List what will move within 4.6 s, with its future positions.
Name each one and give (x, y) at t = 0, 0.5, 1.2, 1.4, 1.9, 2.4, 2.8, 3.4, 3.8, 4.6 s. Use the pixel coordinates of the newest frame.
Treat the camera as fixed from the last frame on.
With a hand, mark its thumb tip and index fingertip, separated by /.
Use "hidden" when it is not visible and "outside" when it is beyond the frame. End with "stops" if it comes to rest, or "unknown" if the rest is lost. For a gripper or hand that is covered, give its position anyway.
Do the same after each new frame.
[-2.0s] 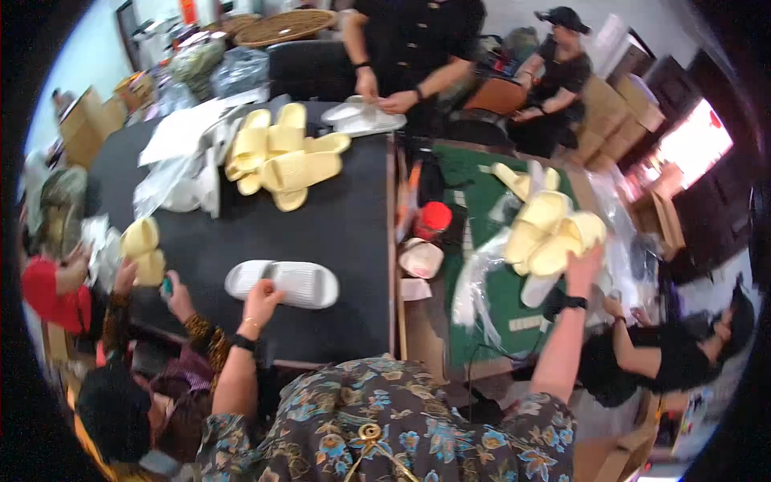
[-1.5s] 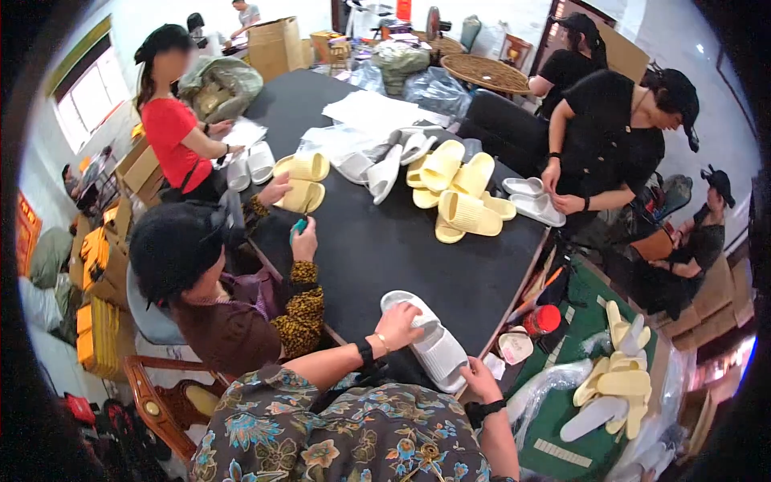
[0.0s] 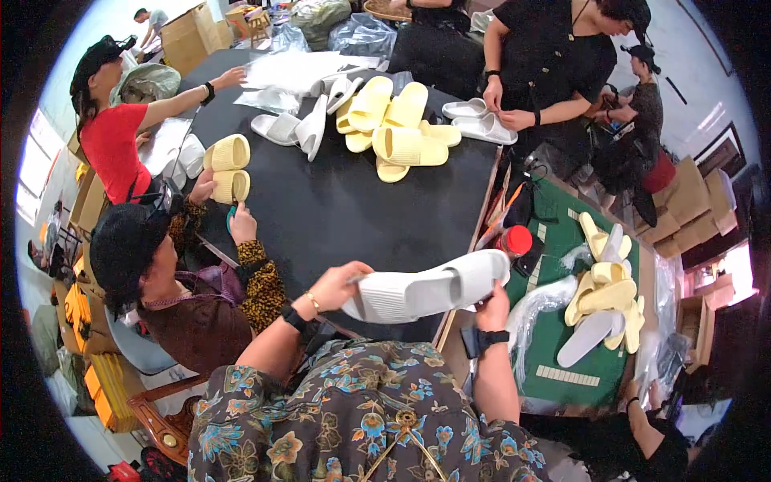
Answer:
light gray slipper: (395, 298) (389, 274) (384, 284) stops
light gray slipper: (458, 282) (442, 288) (425, 289) stops
thin clear plastic tie: hidden hidden hidden hidden hidden (514, 365) (550, 375) (420, 315) (394, 319) (403, 294)
left hand: (358, 287)/(369, 271) (384, 226)/(390, 197) (362, 276)/(384, 255) (367, 285)/(375, 254) (358, 278)/(360, 258) (358, 279)/(362, 260) (373, 276)/(380, 259) (411, 294)/(420, 296) (371, 313)/(362, 329) (393, 293)/(385, 312)
right hand: (498, 279)/(488, 276) (466, 262)/(476, 253) (443, 299)/(446, 283) (470, 312)/(469, 310) (500, 376)/(501, 378) (501, 364)/(502, 365) (573, 369)/(571, 371) (433, 331)/(434, 328) (426, 324)/(426, 321) (427, 300)/(426, 291)

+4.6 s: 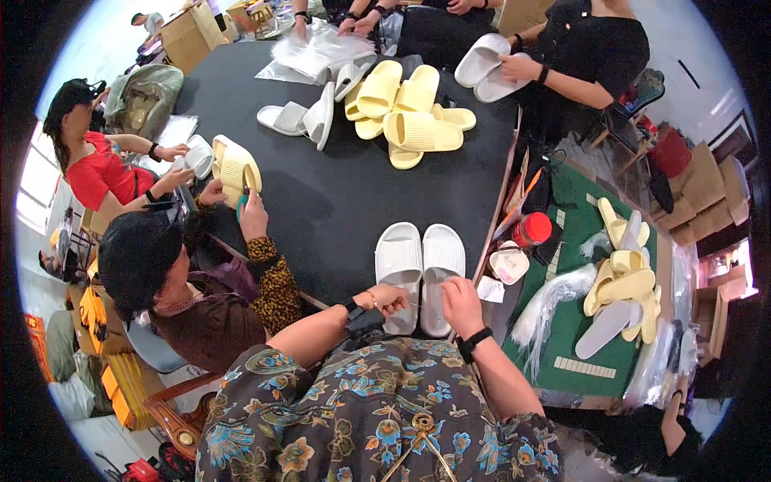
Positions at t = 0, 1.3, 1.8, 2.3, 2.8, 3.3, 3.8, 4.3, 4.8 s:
thin clear plastic tie: (422, 290) hidden (423, 286) (418, 275) (421, 241) (425, 234) (426, 259) stops
left hand: (411, 289)/(403, 308) (420, 331)/(405, 341) (413, 289)/(409, 303) (383, 274)/(381, 281) (391, 236)/(378, 234) (391, 234)/(390, 234) (417, 259)/(415, 258) stops
right hand: (445, 296)/(445, 287) (441, 321)/(440, 319) (439, 300)/(439, 292) (460, 289)/(457, 278) (455, 246)/(468, 248) (463, 232)/(466, 234) (439, 261)/(440, 265) (428, 261)/(429, 260) (429, 258)/(429, 257)

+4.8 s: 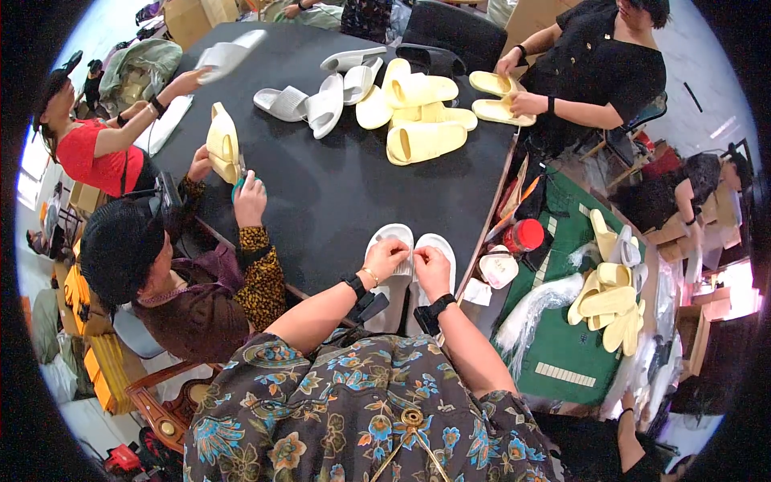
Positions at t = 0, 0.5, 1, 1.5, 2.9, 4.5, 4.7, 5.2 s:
light gray slipper: (430, 286) (430, 286) (430, 286) (430, 286) (432, 278) (570, 329) stops
left hand: (406, 253)/(405, 251) (411, 253)/(411, 250) (400, 263)/(398, 261) (400, 262)/(399, 259) (405, 249)/(402, 237) (361, 264)/(360, 260) (369, 226)/(364, 220) (398, 164)/(389, 159)
right hand: (417, 255)/(417, 254) (420, 255)/(422, 248) (404, 261)/(407, 250) (405, 261)/(409, 249) (435, 256)/(438, 252) (495, 306)/(496, 315) (444, 310)/(450, 319) (441, 315)/(446, 325)

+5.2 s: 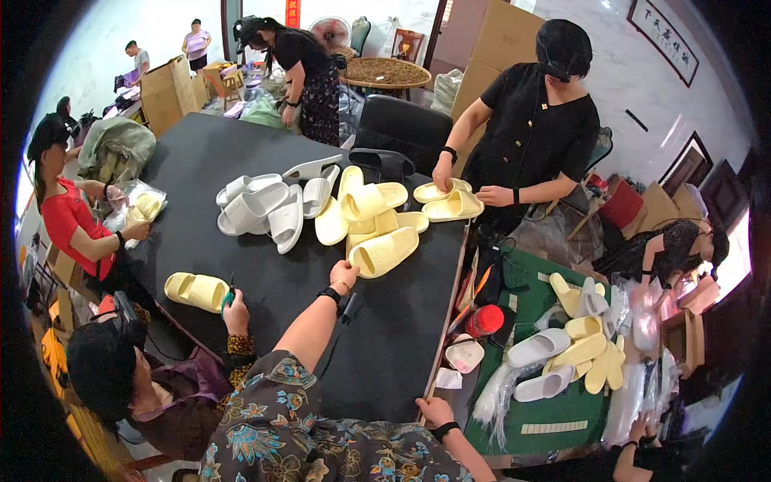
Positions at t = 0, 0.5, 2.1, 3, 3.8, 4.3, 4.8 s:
yellow slipper: (384, 252) (373, 384) (354, 370) (359, 378) stops
yellow slipper: (370, 229) (395, 322) (390, 378) (398, 382) stops
left hand: (358, 268)/(349, 264) (330, 356)/(325, 354) (343, 360)/(357, 349) (335, 379)/(337, 362) (334, 376)/(337, 363) (338, 376)/(341, 363) (340, 375)/(344, 364)
right hand: (417, 399)/(424, 407) (440, 380)/(444, 382) (404, 396)/(413, 388) (500, 418)/(502, 419) (516, 417)/(515, 417) (535, 404)/(534, 404) (490, 443)/(491, 443)

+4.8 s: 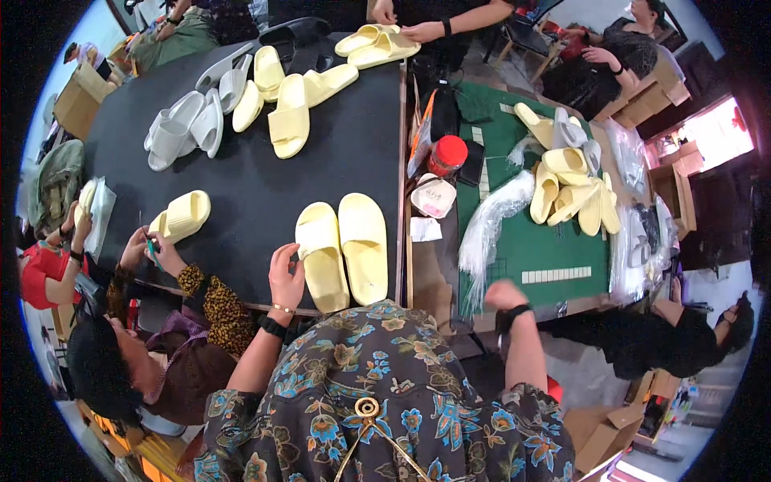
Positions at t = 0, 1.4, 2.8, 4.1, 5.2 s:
thin clear plastic tie: hidden (353, 282) (334, 259) (356, 209) (335, 215)
left hand: (299, 260)/(298, 246) (325, 295)/(322, 291) (314, 272)/(316, 260) (320, 213)/(320, 206) (329, 215)/(329, 217)
right hand: (490, 302)/(491, 302) (389, 278)/(390, 274) (378, 267)/(367, 257) (390, 202)/(389, 200) (343, 214)/(342, 207)

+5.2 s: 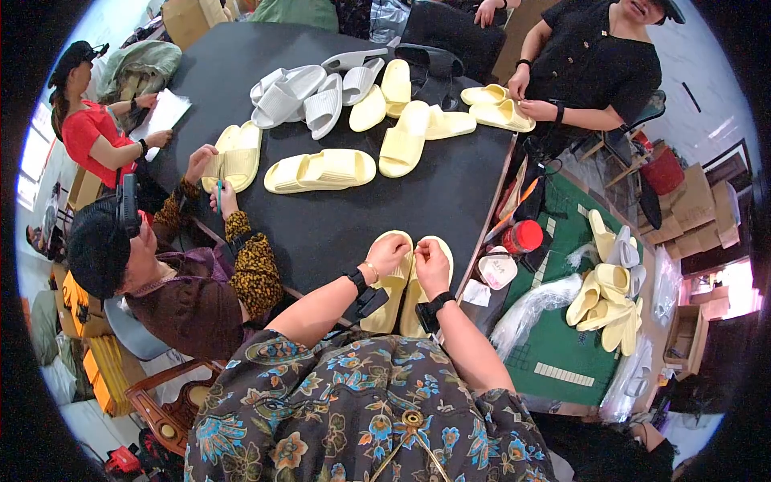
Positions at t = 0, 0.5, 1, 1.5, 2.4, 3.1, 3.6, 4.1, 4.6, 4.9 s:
yellow slipper: (385, 283) (385, 283) (385, 283) (385, 283) (385, 283) (390, 283) (445, 290) (594, 304) stops
yellow slipper: (425, 287) (425, 287) (425, 287) (425, 287) (425, 287) (430, 289) (497, 311) (597, 318) stops
nested pair of yellow slippers: (319, 171) (319, 171) (319, 171) (319, 171) (319, 171) (328, 170) (337, 192) (376, 249) stops
left hand: (408, 246)/(406, 247) (409, 247)/(406, 250) (409, 248)/(404, 250) (409, 249)/(404, 251) (412, 252)/(408, 253) (344, 194)/(332, 179) (343, 199)/(334, 179) (373, 279)/(376, 251) (370, 280)/(372, 262) (367, 280)/(370, 264)
right hand: (420, 251)/(422, 245) (421, 252)/(422, 243) (420, 253)/(422, 243) (420, 254)/(421, 245) (421, 255)/(422, 247) (426, 284)/(441, 258) (516, 311)/(527, 290) (497, 367)/(500, 369) (444, 418)/(443, 417) (443, 424)/(441, 420)

